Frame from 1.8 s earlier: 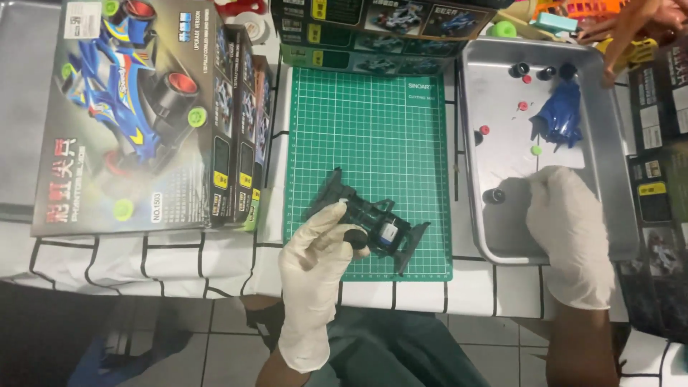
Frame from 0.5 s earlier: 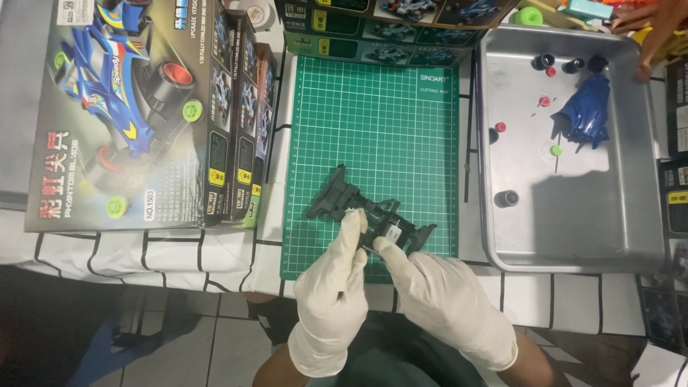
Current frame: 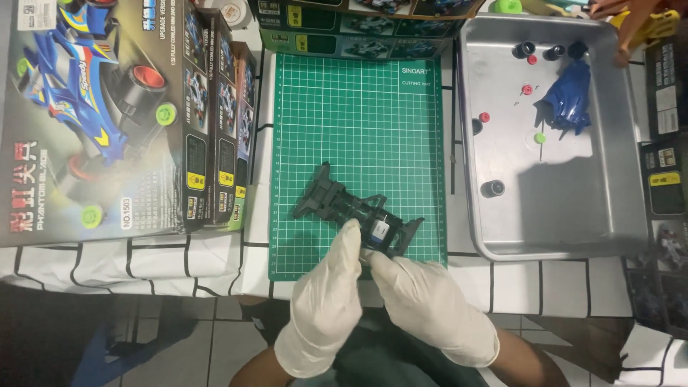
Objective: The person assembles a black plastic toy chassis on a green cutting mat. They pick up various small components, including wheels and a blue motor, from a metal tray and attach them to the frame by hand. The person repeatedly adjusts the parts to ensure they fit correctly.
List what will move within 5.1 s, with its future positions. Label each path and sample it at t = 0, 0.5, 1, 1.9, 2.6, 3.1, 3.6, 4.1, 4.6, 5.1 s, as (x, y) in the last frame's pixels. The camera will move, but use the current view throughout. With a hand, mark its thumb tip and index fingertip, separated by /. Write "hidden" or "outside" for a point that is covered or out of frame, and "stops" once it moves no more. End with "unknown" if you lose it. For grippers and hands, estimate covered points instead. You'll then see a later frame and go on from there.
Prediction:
small green gear: (540, 138) (540, 138) (540, 138) (540, 138) (540, 138) (470, 163) (393, 192) (381, 201) (383, 197) (391, 195)
black toy wheel: (381, 251) (412, 262) (410, 325) (389, 275) (388, 254) stops
thin metal axle: (361, 240) (384, 272) (408, 305) (385, 240) (388, 219) (387, 219) stops
left hand: (357, 253)/(352, 237) (387, 253)/(400, 222) (384, 245)/(371, 192) (385, 232)/(358, 191) (383, 243)/(363, 197) (388, 252)/(379, 239) (383, 254)/(374, 241) (386, 254)/(376, 239) (357, 217)/(377, 192) (374, 207)/(381, 189)
right hand: (390, 269)/(370, 252) (410, 271)/(408, 238) (416, 324)/(410, 288) (388, 276)/(389, 259) (530, 171)/(527, 158) (547, 139)/(546, 132) (403, 190)/(395, 192) (386, 198)/(381, 196) (391, 261)/(395, 236) (389, 256)/(390, 238)

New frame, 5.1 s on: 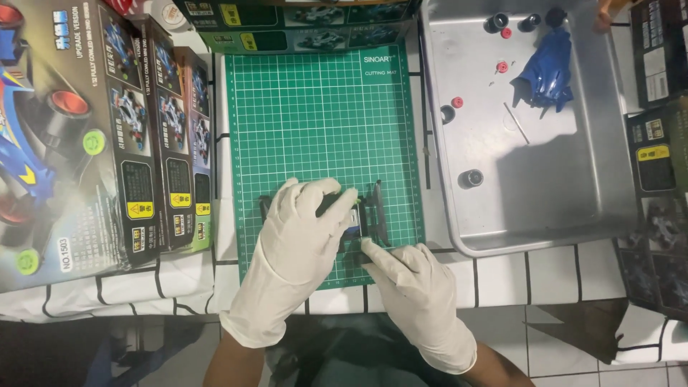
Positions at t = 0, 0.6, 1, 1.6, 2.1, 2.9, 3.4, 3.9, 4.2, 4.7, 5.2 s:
black toy car chassis: (327, 218) (330, 218) (339, 221) (343, 222) (351, 225) (348, 230) (354, 268) (342, 267) stops
small green gear: (359, 200) hidden hidden hidden hidden hidden (392, 262) (379, 259) (379, 257) (378, 262) (380, 264)
black toy wheel: (365, 258) (370, 256) (386, 247) (394, 238) (391, 235) (384, 246) (379, 300) (366, 300) (366, 297) (360, 301) (362, 305)
black toy wheel: (471, 178) (471, 178) (471, 178) (471, 178) (471, 178) (494, 186) (413, 224) (381, 241) (377, 238) (380, 244) (378, 249)
thin metal axle: (360, 226) (363, 223) (373, 224) (373, 215) (376, 215) (373, 218) hidden hidden hidden hidden hidden
left hand: (343, 213)/(349, 193) (342, 213)/(353, 193) (350, 229)/(351, 197) (384, 251)/(354, 196) (377, 257)/(361, 200) (389, 255)/(352, 200) (378, 293)/(376, 246) (380, 300)/(365, 243) (381, 294)/(363, 238) (365, 290)/(362, 245) (363, 304)/(360, 249)
right hand: (370, 257)/(366, 242) (379, 257)/(372, 239) (397, 248)/(394, 241) (396, 241)/(403, 228) (389, 238)/(398, 233) (474, 180)/(472, 174) (412, 234)/(415, 212) (388, 244)/(387, 231) (385, 244)/(384, 229) (388, 253)/(388, 237) (385, 256)/(385, 243)

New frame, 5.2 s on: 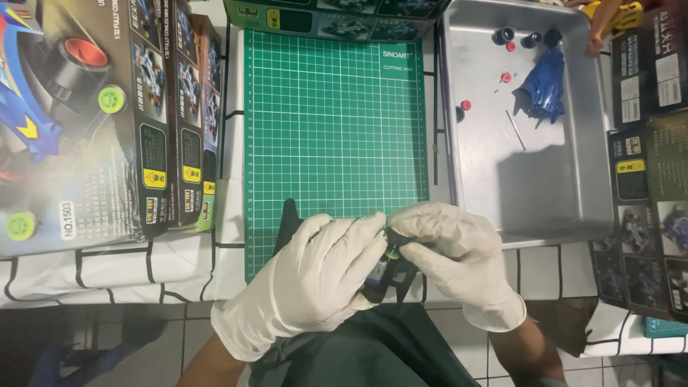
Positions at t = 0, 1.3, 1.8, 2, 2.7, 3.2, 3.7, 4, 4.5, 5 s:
black toy car chassis: (353, 256) (342, 232) (342, 236) (337, 216) (345, 222) (341, 223) (338, 225) (339, 223) (337, 223) (337, 217)
blue car body shell: (542, 87) (542, 87) (542, 87) (542, 87) (547, 134) (524, 166) stops
small green gear: (391, 254) (378, 216) (376, 219) (365, 199) (371, 199) (368, 199) (369, 199) (369, 199) (368, 200) (373, 196)
black toy wheel: (373, 292) (376, 256) (379, 261) (379, 256) (380, 239) (376, 239) (377, 240) (376, 239) (376, 240) hidden
black toy wheel: (397, 236) (376, 206) (368, 193) (365, 189) (373, 189) stops
thin metal axle: hidden (378, 230) (378, 236) (368, 214) (375, 215) (371, 214) (372, 215) (372, 215) (371, 217) (375, 211)
black rubber tire: (502, 37) (502, 37) (502, 37) (502, 37) (502, 37) (502, 37) (502, 37) (502, 37) (506, 39) (430, 236)
left hand: (370, 293)/(377, 236) (348, 257)/(333, 207) (352, 259)/(333, 210) (342, 252)/(325, 195) (322, 252)/(307, 194) (310, 247)/(304, 194) (310, 248)/(305, 198) (311, 247)/(306, 198) (311, 248)/(305, 198) (385, 285)/(370, 229)
right hand: (400, 245)/(403, 231) (372, 256)/(371, 191) (371, 279)/(376, 193) (429, 219)/(433, 150) (562, 170)/(571, 125) (546, 98)/(553, 77) (576, 82)/(549, 85) (558, 61)/(552, 66) (507, 44)/(508, 29) (430, 242)/(432, 231)

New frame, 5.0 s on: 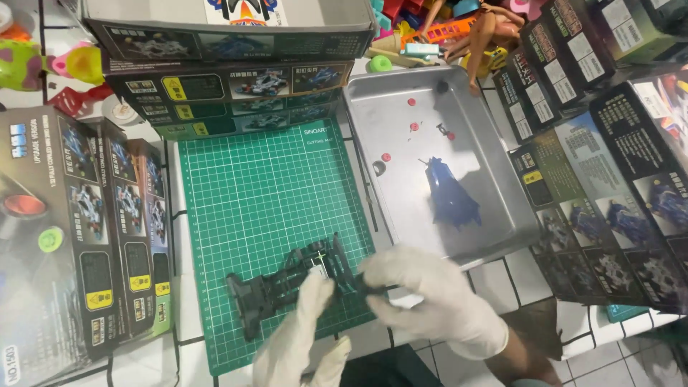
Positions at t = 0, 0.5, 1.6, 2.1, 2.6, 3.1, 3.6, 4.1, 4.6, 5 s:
black rubber tire: (368, 284) (333, 293) (345, 316) (348, 327) (347, 308) (342, 314) (348, 315) (340, 313) (341, 325) (349, 325)
black wheel hub: hidden hidden hidden (349, 326) (350, 306) (344, 313) (343, 312) (342, 311) (343, 324) (350, 324)
left hand: (340, 341)/(319, 290) (329, 314)/(314, 289) (344, 331)/(331, 303) (345, 336)/(328, 308) (348, 328)/(329, 311) (338, 331)/(318, 309) (334, 311)/(328, 304) (335, 326)/(317, 301) (333, 340)/(316, 312) (334, 335)/(326, 315)
right hand: (371, 289)/(365, 280) (353, 299)/(349, 281) (350, 334)/(348, 294) (353, 341)/(345, 310) (351, 322)/(349, 301) (350, 332)/(350, 305) (354, 313)/(352, 299) (345, 323)/(344, 295) (339, 327)/(341, 309) (354, 317)/(347, 305)

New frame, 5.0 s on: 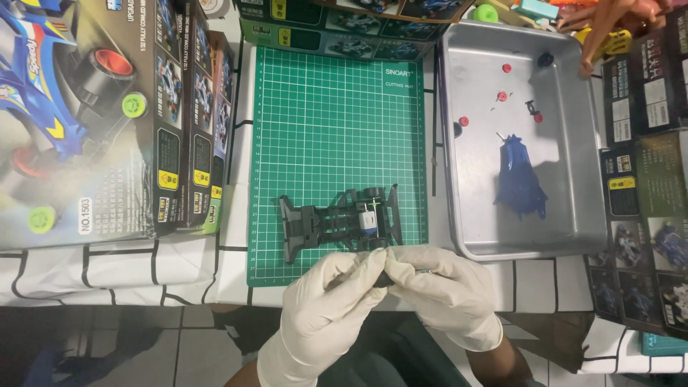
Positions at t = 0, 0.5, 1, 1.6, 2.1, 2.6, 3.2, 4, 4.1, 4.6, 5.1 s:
black rubber tire: (384, 277) (369, 257) (416, 327) (421, 316) (517, 165) (515, 52) stops
black wheel hub: (384, 277) (369, 257) (418, 327) (423, 317) (518, 165) (518, 50) stops
black wheel hub: (545, 60) (545, 60) (545, 60) (545, 60) (545, 60) (542, 50) hidden hidden hidden (403, 259) (399, 261)
black rubber tire: (458, 130) (458, 130) (458, 130) (458, 130) (458, 130) (458, 130) (454, 127) (462, 124) (485, 127) (402, 259) (400, 261)
left hand: (377, 281)/(378, 258) (370, 275)/(366, 242) (387, 329)/(390, 317) (389, 314)/(396, 286) (312, 288)/(308, 214) (334, 333)/(338, 254) (350, 334)/(367, 273) (382, 327)/(390, 268) (387, 313)/(388, 259) (394, 265)/(394, 235) (393, 272)/(390, 241)
right hand: (392, 272)/(391, 257) (389, 280)/(398, 251) (409, 324)/(422, 319) (401, 318)/(400, 291) (524, 134)/(514, 127) (540, 65)/(531, 53) (470, 131)/(453, 121) (476, 133)/(456, 128) (485, 140)/(477, 130) (403, 279)/(415, 247) (402, 276)/(421, 246)

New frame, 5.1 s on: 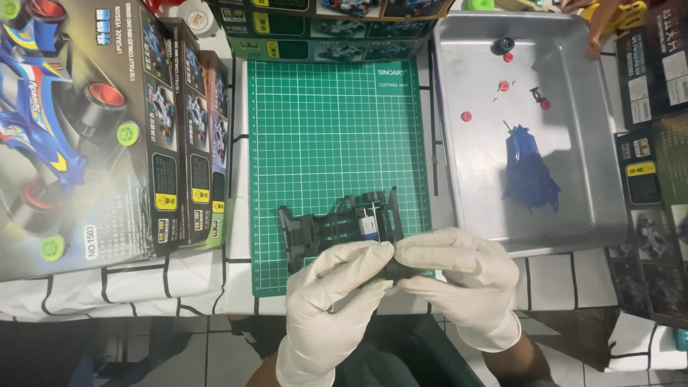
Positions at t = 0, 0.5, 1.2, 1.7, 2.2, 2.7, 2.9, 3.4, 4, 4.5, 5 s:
blue car body shell: (529, 170) (529, 170) (529, 170) (529, 170) (529, 170) (529, 170) (529, 170) (554, 186) (549, 209) stops
thin metal axle: (507, 126) (507, 126) (507, 126) (507, 126) (507, 126) (507, 126) (507, 126) (507, 126) (542, 153) hidden hidden
black wheel hub: (396, 269) (402, 270) (391, 285) (381, 298) (383, 305) (385, 291) (476, 201) (503, 184) (503, 184) (433, 247) (379, 248)
black rubber tire: (396, 269) (403, 269) (383, 279) (384, 297) (385, 305) (385, 291) (475, 201) (503, 184) (503, 184) (433, 247) (379, 248)
left hand: (389, 281)/(381, 251) (398, 282)/(390, 256) (382, 291)/(366, 259) (387, 311)/(370, 268) (383, 308)/(377, 287) (383, 300)/(341, 243) (355, 296)/(330, 248) (328, 312)/(316, 267) (261, 355)/(272, 290) (401, 295)/(380, 256) (374, 253)/(369, 229)
right hand: (397, 285)/(413, 255) (403, 288)/(416, 263) (387, 286)/(388, 267) (385, 301)/(386, 275) (389, 314)/(392, 291) (395, 293)/(395, 269) (468, 235)/(475, 184) (555, 167)/(561, 147) (524, 160)/(521, 183) (447, 248)/(443, 250) (407, 249)/(399, 252)

